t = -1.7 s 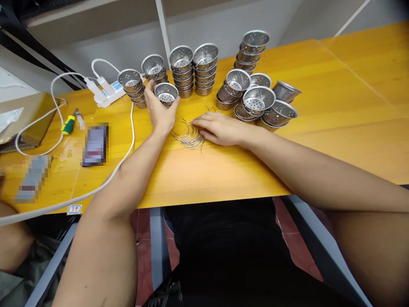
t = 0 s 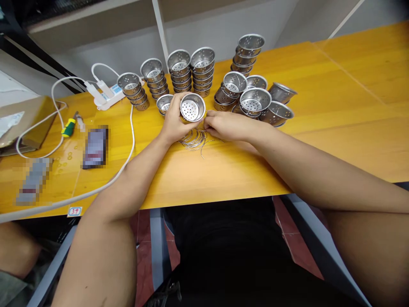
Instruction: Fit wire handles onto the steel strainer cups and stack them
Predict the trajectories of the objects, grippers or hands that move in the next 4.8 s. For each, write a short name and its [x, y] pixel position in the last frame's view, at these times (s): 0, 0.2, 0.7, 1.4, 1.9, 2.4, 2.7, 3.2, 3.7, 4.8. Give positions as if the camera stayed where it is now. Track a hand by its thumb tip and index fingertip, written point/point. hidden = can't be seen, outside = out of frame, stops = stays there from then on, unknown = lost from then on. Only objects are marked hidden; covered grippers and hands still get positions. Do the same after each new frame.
curved wire handle: hidden hidden hidden [199, 128] [198, 117] [200, 116] [200, 112] [203, 105] [201, 107] [200, 113]
left hand: [202, 124]/[191, 95] [202, 122]/[188, 94] [200, 119]/[186, 93] [199, 118]/[185, 92] [200, 121]/[184, 94] [195, 119]/[183, 89] [198, 122]/[184, 95] [206, 135]/[195, 99] [207, 133]/[195, 101] [205, 129]/[198, 100]
right hand: [207, 129]/[207, 131] [205, 129]/[205, 129] [200, 139]/[196, 140] [202, 134]/[199, 136] [201, 128]/[195, 130] [202, 123]/[197, 122] [202, 118]/[199, 116] [201, 109]/[201, 107] [198, 108]/[199, 107] [201, 125]/[205, 112]

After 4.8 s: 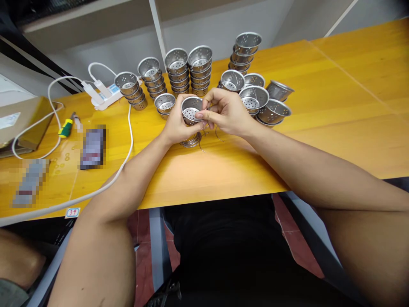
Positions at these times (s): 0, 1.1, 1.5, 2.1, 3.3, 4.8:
perforated steel strainer cup: [192, 110] [195, 110] [245, 54] [236, 73] stops
perforated steel strainer cup: [165, 103] [165, 103] [165, 103] [165, 103] [169, 96] [194, 110]
left hand: [203, 127]/[196, 98] [204, 131]/[193, 94] [200, 124]/[189, 89] [190, 107]/[174, 84] [185, 101]/[161, 80] [209, 132]/[194, 96]
right hand: [199, 122]/[203, 110] [191, 132]/[188, 107] [225, 79]/[241, 33] [224, 82]/[229, 61] [191, 137]/[191, 138] [197, 106]/[200, 104]

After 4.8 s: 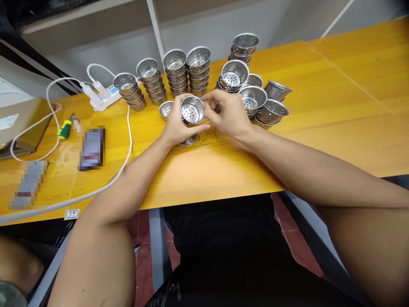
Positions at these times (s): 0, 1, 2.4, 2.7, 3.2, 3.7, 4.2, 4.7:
perforated steel strainer cup: [192, 111] [193, 113] [192, 111] [193, 112] [191, 109] [191, 108] [194, 111] [292, 18]
curved wire handle: [199, 101] [198, 112] [195, 113] hidden hidden hidden hidden hidden
left hand: [208, 132]/[192, 97] [205, 129]/[197, 103] [204, 127]/[196, 103] [205, 126]/[194, 100] [202, 124]/[190, 95] [201, 125]/[189, 94] [205, 128]/[193, 94] [199, 122]/[191, 93]
right hand: [196, 107]/[199, 105] [197, 123]/[203, 113] [194, 124]/[201, 114] [197, 118]/[199, 107] [194, 126]/[190, 110] [194, 126]/[191, 111] [190, 132]/[189, 110] [264, 51]/outside

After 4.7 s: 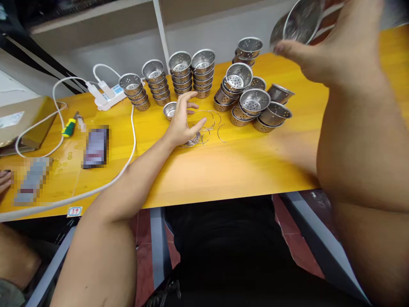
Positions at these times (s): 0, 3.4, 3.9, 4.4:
perforated steel strainer cup: [298, 24] [262, 79] stops
perforated steel strainer cup: [170, 110] [170, 87] [202, 110] [199, 109]
stack of steel strainer cups: [247, 53] [186, 91] [174, 88] [174, 88]
left hand: [203, 123]/[196, 94] [187, 98]/[154, 70] [207, 125]/[195, 93] [204, 126]/[195, 96]
right hand: [269, 54]/outside [180, 106]/[177, 68] [204, 138]/[199, 128] [207, 132]/[204, 134]

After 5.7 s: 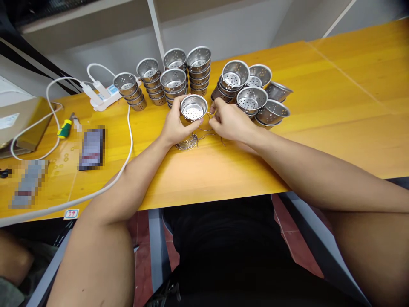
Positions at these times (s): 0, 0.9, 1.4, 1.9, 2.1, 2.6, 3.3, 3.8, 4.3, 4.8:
curved wire handle: [210, 113] [203, 96] [204, 95] [203, 101] [203, 106] [201, 112] [198, 112] hidden hidden hidden
left hand: [201, 126]/[189, 97] [201, 126]/[189, 99] [200, 125]/[190, 95] [207, 132]/[196, 98] [208, 131]/[197, 100] [203, 131]/[197, 103] [202, 129]/[196, 101] [199, 123]/[189, 95] [200, 124]/[191, 97] [202, 132]/[193, 96]
right hand: [211, 120]/[208, 113] [203, 102]/[200, 97] [204, 98]/[203, 98] [204, 104]/[199, 101] [198, 102]/[197, 99] [202, 121]/[206, 114] [198, 121]/[201, 112] [199, 119]/[195, 109] [193, 129]/[188, 114] [195, 129]/[191, 91]

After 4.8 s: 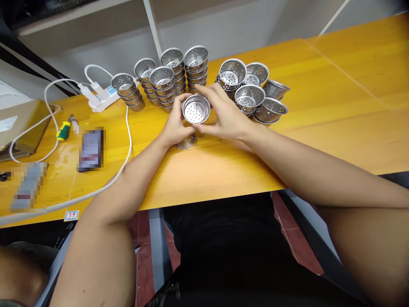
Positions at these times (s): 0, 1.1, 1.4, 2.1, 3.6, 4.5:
perforated steel strainer cup: [196, 109] [261, 66] stops
stack of steel strainer cups: [164, 87] [164, 88] [164, 89] [161, 95] [153, 98] [152, 103]
perforated steel strainer cup: hidden hidden hidden [160, 86] [151, 85] [193, 97]
left hand: [200, 131]/[191, 96] [171, 95]/[145, 78] [170, 97]/[143, 74] [171, 100]/[150, 82] [167, 91]/[138, 73] [195, 122]/[175, 86]
right hand: [192, 129]/[188, 90] [254, 78]/[267, 37] [244, 68]/[237, 56] [194, 143]/[186, 134] [192, 140]/[189, 136] [199, 111]/[192, 106]

